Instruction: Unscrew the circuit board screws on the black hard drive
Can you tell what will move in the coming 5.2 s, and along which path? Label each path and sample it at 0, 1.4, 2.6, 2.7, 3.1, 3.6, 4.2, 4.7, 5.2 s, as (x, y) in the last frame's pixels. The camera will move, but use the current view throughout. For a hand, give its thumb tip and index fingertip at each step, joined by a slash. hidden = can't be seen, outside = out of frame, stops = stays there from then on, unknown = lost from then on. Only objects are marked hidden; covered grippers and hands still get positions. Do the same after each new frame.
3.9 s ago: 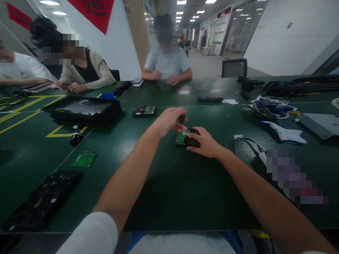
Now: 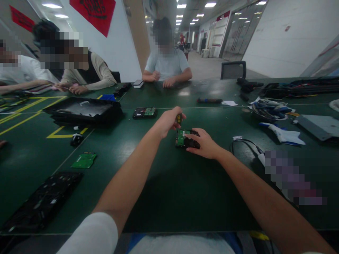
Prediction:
left hand: (182, 110)/(185, 117) (182, 110)/(183, 116) (180, 109)/(184, 115) (182, 110)/(183, 113) (180, 110)/(181, 110) (185, 113)/(182, 110) (182, 114)/(178, 107) stops

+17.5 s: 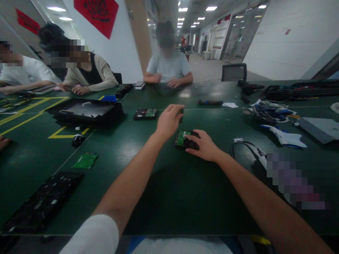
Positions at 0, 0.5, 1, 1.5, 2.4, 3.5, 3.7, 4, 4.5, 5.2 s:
right hand: (187, 149)/(186, 136) (187, 150)/(186, 136) (187, 151)/(187, 136) (188, 151)/(187, 136) (187, 151)/(186, 136) (210, 135)/(209, 135) stops

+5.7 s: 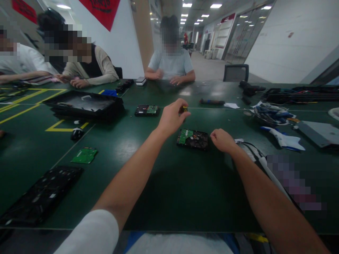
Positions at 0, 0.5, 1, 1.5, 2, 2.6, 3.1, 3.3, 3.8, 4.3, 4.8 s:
black hard drive with green circuit board: (193, 140) (193, 140) (193, 140) (193, 140) (192, 139) (191, 140) (195, 146) (196, 149) (196, 149) stops
right hand: (212, 135)/(211, 137) (211, 135)/(211, 136) (207, 131)/(206, 133) (182, 140)/(182, 142) (187, 135)/(185, 136) (191, 148)/(189, 132) (189, 140)/(197, 134) (196, 135)/(195, 131) (196, 136)/(193, 131) (195, 136)/(195, 134) (196, 134)/(195, 132)

